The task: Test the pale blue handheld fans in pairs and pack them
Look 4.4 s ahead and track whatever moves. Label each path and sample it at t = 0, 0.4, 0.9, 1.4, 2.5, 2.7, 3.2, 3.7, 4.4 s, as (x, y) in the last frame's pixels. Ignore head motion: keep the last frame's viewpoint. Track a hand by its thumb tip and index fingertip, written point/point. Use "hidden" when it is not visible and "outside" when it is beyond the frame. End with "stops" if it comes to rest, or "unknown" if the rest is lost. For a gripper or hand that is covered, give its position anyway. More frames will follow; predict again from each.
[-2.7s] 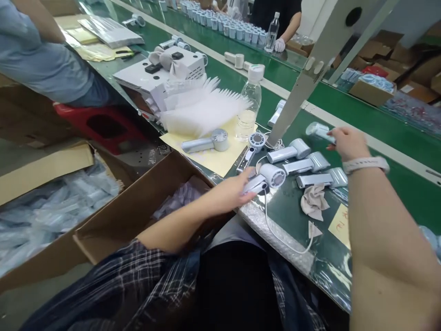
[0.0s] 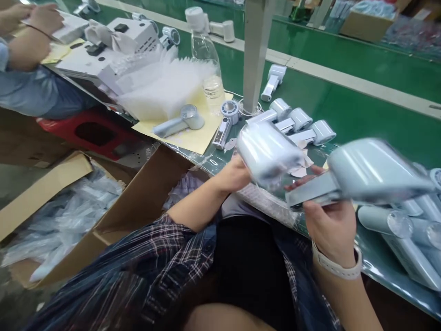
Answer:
pale blue handheld fan: (265, 156) (286, 160) (287, 162) (279, 162) (276, 163) (276, 161) (282, 174) (280, 176) (299, 191)
pale blue handheld fan: (358, 177) (351, 179) (336, 175) (322, 178) (318, 181) (318, 181) (319, 186) (315, 193) (337, 196)
left hand: (265, 167)/(277, 160) (294, 192)/(291, 174) (289, 199)/(286, 173) (286, 196)/(280, 172) (283, 178)/(275, 163) (288, 177)/(271, 161) (281, 176)/(271, 170) (287, 182)/(289, 181) (290, 202)/(278, 180)
right hand: (305, 191)/(311, 170) (322, 199)/(320, 188) (314, 198)/(309, 186) (306, 198)/(302, 185) (309, 194)/(300, 187) (325, 190)/(303, 187) (326, 190)/(306, 188) (323, 189)/(298, 191) (341, 196)/(340, 183)

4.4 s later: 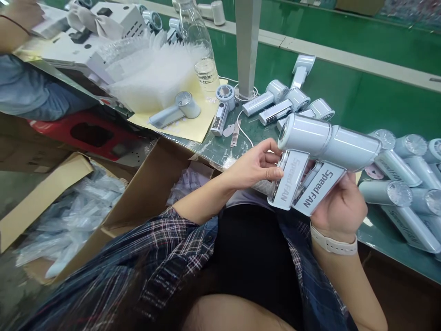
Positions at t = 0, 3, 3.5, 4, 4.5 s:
pale blue handheld fan: (298, 156) (300, 179) (295, 170) (325, 178) (274, 162)
left hand: (289, 174)/(277, 159) (288, 143)/(315, 198) (305, 155)/(310, 173) (310, 201)/(308, 153) (179, 133)/(180, 136)

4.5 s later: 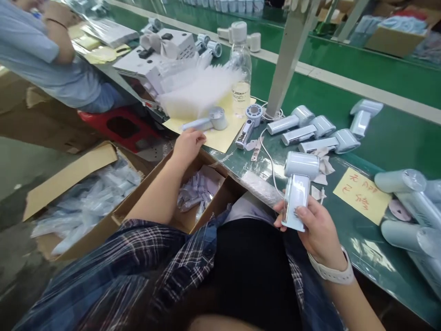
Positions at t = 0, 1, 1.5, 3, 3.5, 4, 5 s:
pale blue handheld fan: (300, 186) (306, 203) (313, 204) (279, 203) hidden hidden hidden
pale blue handheld fan: (249, 124) (249, 124) (249, 124) (249, 124) (249, 124) (247, 118) (290, 152)
pale blue handheld fan: (364, 116) (364, 116) (364, 116) (364, 116) (382, 122) (394, 126) (326, 154)
white charging cable: (271, 165) (271, 165) (271, 165) (271, 165) (271, 165) (271, 165) (280, 219)
translucent plastic sleeve: hidden (186, 94) (220, 120) (274, 178) hidden hidden hidden
left hand: (206, 142)/(206, 144) (199, 114)/(198, 110) (242, 123)/(230, 132) (282, 181)/(316, 142) (193, 128)/(188, 109) (254, 133)/(249, 125) (272, 152)/(300, 164)
right hand: (296, 205)/(288, 202) (303, 228)/(289, 213) (310, 226)/(294, 213) (280, 222)/(268, 192) unknown

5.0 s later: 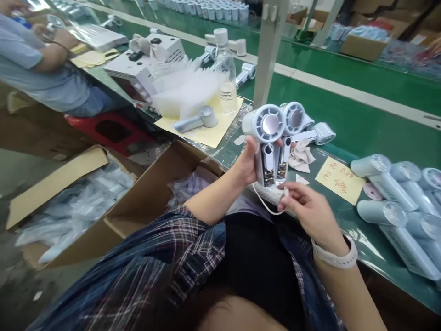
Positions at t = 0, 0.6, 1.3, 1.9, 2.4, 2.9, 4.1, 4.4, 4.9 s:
pale blue handheld fan: (266, 140) (262, 145) (242, 140) (248, 149) (272, 140) (289, 154) (287, 153) (289, 156) (288, 157)
pale blue handheld fan: (290, 135) (282, 134) (262, 131) (269, 136) (346, 170) (332, 176) (327, 173) (327, 173) (325, 178)
white charging cable: (265, 204) (257, 203) (255, 202) (259, 204) (259, 171) (258, 142) stops
left hand: (247, 137)/(276, 151) (237, 138)/(268, 157) (223, 129)/(255, 153) (225, 145)/(262, 158) (267, 152)/(284, 148) (295, 183)/(291, 169) (290, 176)/(284, 168) (293, 177)/(287, 166) (296, 169)/(282, 158)
right hand: (281, 192)/(281, 190) (266, 190)/(264, 201) (264, 190)/(262, 203) (278, 185)/(272, 199) (305, 193)/(314, 179) (310, 193)/(313, 183) (313, 187)/(311, 180) (319, 186)/(311, 180) (343, 186)/(309, 182)

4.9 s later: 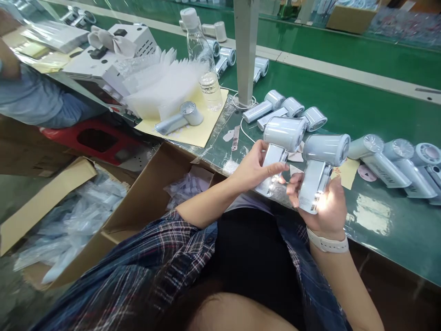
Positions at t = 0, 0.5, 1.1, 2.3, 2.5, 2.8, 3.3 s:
pale blue handheld fan: (279, 149) (288, 156) (285, 161) (295, 168) (294, 167) (291, 166) (290, 204)
pale blue handheld fan: (320, 167) (323, 172) (326, 178) (333, 176) (327, 175) (324, 175) hidden
left hand: (288, 161)/(274, 150) (278, 158)/(272, 157) (282, 161)/(287, 167) (291, 176)/(276, 165) (290, 171)/(275, 165) (288, 166)/(275, 164) (290, 198)/(302, 191)
right hand: (338, 174)/(303, 173) (333, 179)/(312, 187) (337, 176)/(307, 178) (336, 180)/(334, 166) (332, 179)/(327, 165) (329, 177)/(324, 168) unknown

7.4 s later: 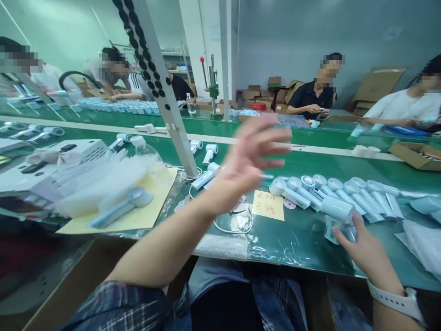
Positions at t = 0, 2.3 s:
left hand: (272, 163)/(289, 117) (240, 150)/(236, 147)
right hand: (332, 222)/(349, 210) (242, 169)/(244, 165)

